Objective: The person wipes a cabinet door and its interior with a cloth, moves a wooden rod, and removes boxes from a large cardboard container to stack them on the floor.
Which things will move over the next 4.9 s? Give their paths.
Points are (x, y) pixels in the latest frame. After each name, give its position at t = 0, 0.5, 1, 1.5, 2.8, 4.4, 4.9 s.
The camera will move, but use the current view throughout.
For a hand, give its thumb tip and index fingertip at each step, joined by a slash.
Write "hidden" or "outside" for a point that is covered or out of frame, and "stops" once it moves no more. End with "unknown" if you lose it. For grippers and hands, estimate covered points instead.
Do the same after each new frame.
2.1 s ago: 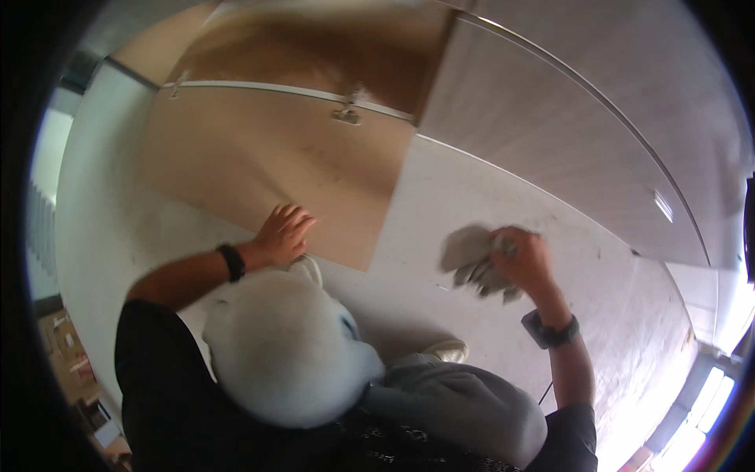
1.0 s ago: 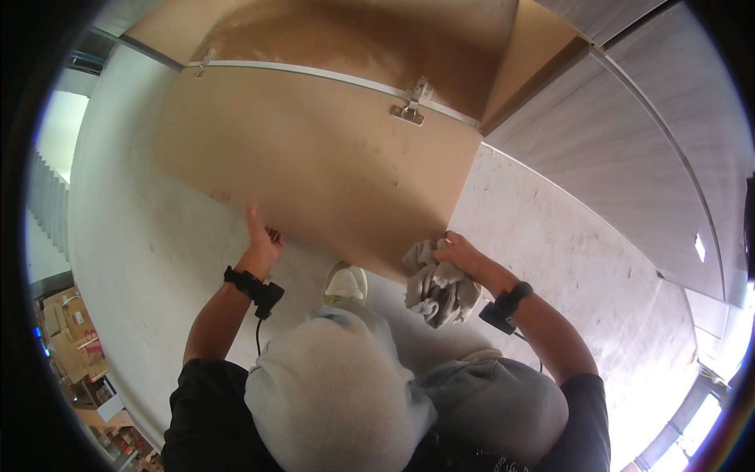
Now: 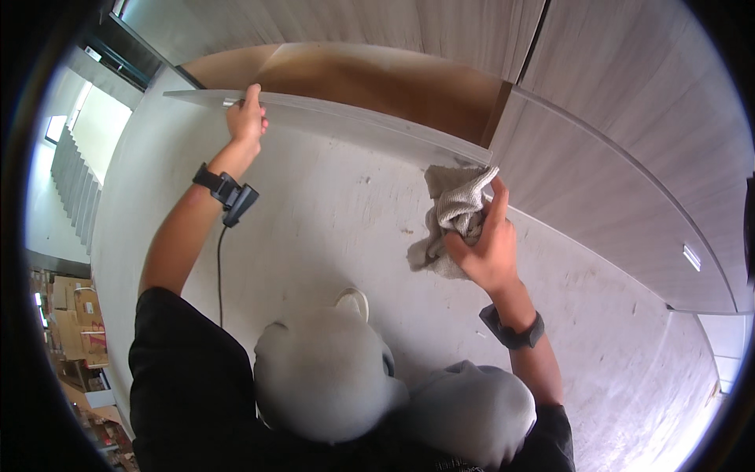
gray wood-grain cabinet door: (330, 123) (358, 97) (363, 86) (375, 68) (421, 118) hidden hidden
gray cloth: (453, 218) (464, 185) (438, 205) (443, 187) (707, 257) (576, 327) hidden
left hand: (259, 84)/(259, 106) (268, 61)/(274, 78) (262, 61)/(270, 73) (306, 89)/(301, 82) (683, 281)/(711, 276) (564, 293)/(592, 282) unknown
right hand: (456, 232)/(492, 176) (468, 203)/(507, 140) (451, 205)/(489, 133) (443, 193)/(476, 120) (693, 268)/(711, 265) (567, 367)/(604, 333) unknown

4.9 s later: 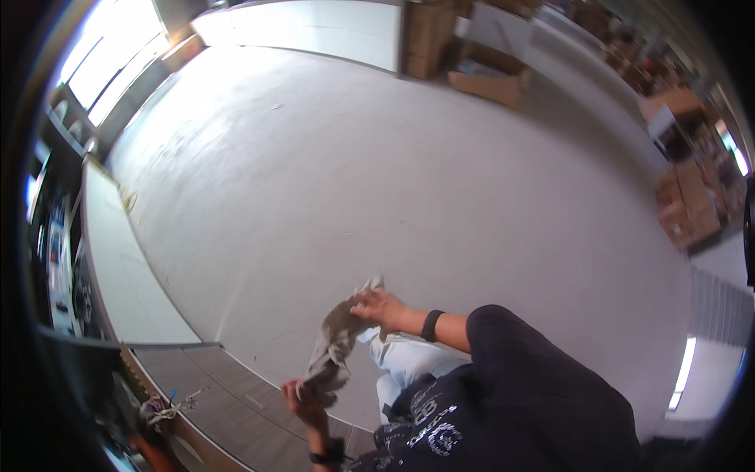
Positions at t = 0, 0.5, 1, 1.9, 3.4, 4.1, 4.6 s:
gray cloth: (336, 339) (526, 279) (605, 226) (612, 138) (575, 37) (547, 15) (535, 5)
left hand: (298, 386)/(301, 386) (462, 276)/(474, 270) (581, 222)/(581, 212) (616, 128)/(604, 131) (576, 39)/(570, 40) (549, 18)/(547, 19) (539, 10)/(532, 2)
right hand: (372, 324)/(355, 313) (556, 293)/(568, 280) (619, 229)/(625, 228) (616, 150)/(604, 149) (576, 44)/(574, 38) (555, 24)/(548, 17) (539, 18)/(533, 9)

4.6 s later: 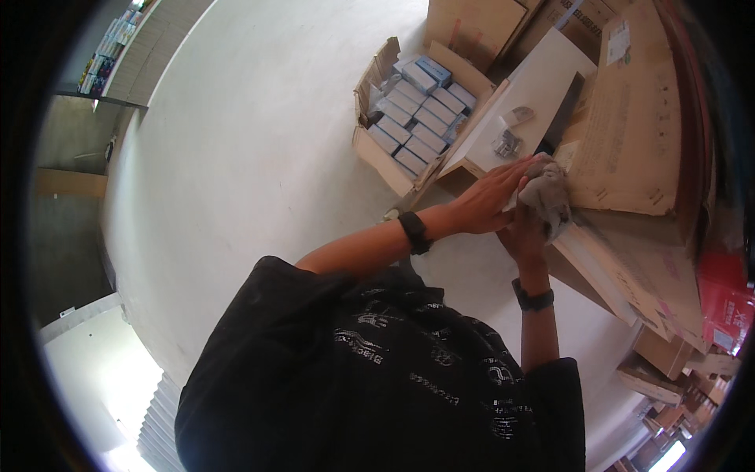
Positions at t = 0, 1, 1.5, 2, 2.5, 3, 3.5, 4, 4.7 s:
gray cloth: (545, 195) (504, 166) (504, 166) (504, 166) (504, 166) (504, 166) (504, 166) (504, 166) hidden
wooden rod: (474, 120) (474, 120) (474, 120) (474, 120) (474, 120) (479, 107) (452, 140) (402, 220) (209, 210)
large open cardboard box of small cartons: (416, 114) (416, 114) (410, 118) (407, 131) (406, 129) (414, 111) (409, 102) stops
left hand: (518, 207)/(537, 159) (339, 204)/(347, 184) (360, 147)/(376, 131) (358, 152)/(357, 153) (354, 157)/(353, 157) (388, 155)/(387, 151) (441, 175)/(446, 168) (402, 224)/(407, 225) (265, 188)/(266, 186)
right hand: (492, 213)/(521, 178) (406, 210)/(410, 198) (394, 195)/(401, 185) (397, 196)/(399, 194) (393, 198)/(395, 196) (473, 135)/(476, 129) (455, 159)/(455, 162) (408, 225)/(410, 227) (265, 186)/(267, 181)

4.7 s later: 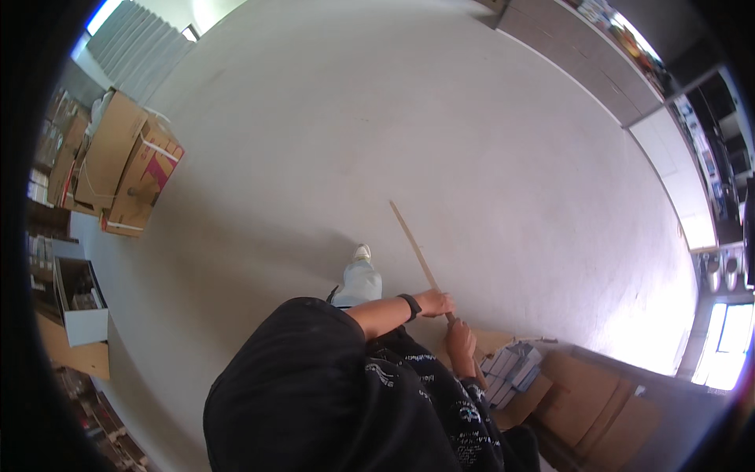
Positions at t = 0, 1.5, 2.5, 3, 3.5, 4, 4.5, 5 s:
wooden rod: (427, 271) (409, 12) outside outside outside outside outside outside
left hand: (443, 313)/(444, 312) (397, 37)/(392, 38) outside outside outside outside outside outside
right hand: (448, 326)/(452, 326) (436, 2)/outside outside outside outside outside outside outside

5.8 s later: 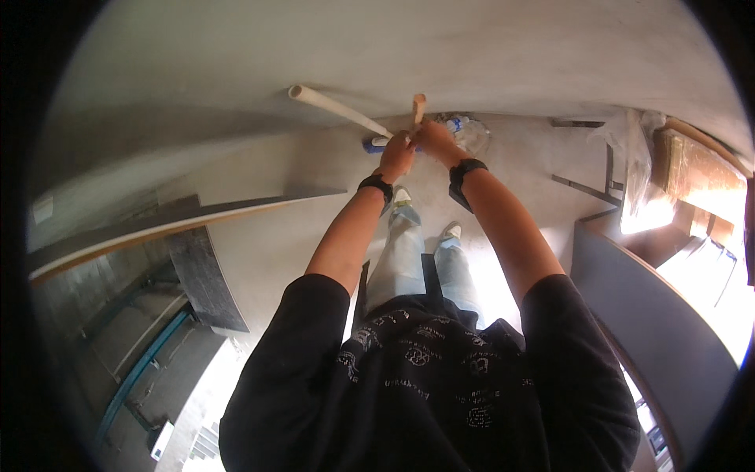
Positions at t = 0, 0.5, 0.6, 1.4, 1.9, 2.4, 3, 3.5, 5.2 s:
wooden rod: (415, 127) (396, 133) (401, 133) hidden hidden hidden hidden hidden hidden
left hand: (416, 144)/(412, 138) (393, 138)/(377, 121) (393, 147)/(381, 130) (488, 271)/(483, 266) (526, 329)/(527, 326) (534, 374)/(534, 372) (546, 379)/(546, 375) (555, 415)/(556, 413) (595, 414)/(595, 413)
right hand: (410, 141)/(412, 128) (430, 178)/(422, 163) (450, 206)/(444, 192) (460, 348)/(459, 346) (457, 377)/(455, 371) (449, 385)/(447, 381) (498, 428)/(498, 426) (506, 424)/(504, 422) (574, 435)/(573, 435)

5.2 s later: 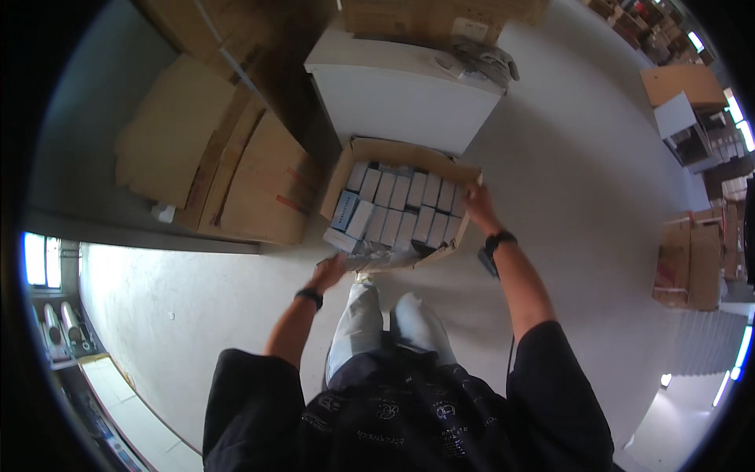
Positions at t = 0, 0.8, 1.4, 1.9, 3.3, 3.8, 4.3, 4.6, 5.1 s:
gray cloth: (484, 59) (491, 57) (420, 257) (368, 249) (401, 228) (396, 234) (396, 234) (396, 234) hidden
large open cardboard box of small cartons: (401, 206) (395, 243) stops
clear plastic bag: (383, 253) (383, 253) (383, 253) (383, 253) (383, 253) (404, 254) (407, 243) stops
left hand: (350, 261)/(348, 252) (443, 109)/(443, 95) (413, 264)/(420, 244) (359, 268)/(358, 251) (394, 224)/(400, 212) (384, 257)/(394, 253) (401, 240)/(408, 229) (405, 255)/(414, 239) (403, 235)/(410, 226)
right hand: (472, 193)/(476, 187) (502, 60)/(513, 60) (410, 277)/(428, 257) (363, 262)/(374, 250) (413, 249)/(422, 241) (405, 263)/(409, 257) (415, 248)/(421, 238) (408, 244)/(415, 234) (400, 248)/(413, 236)

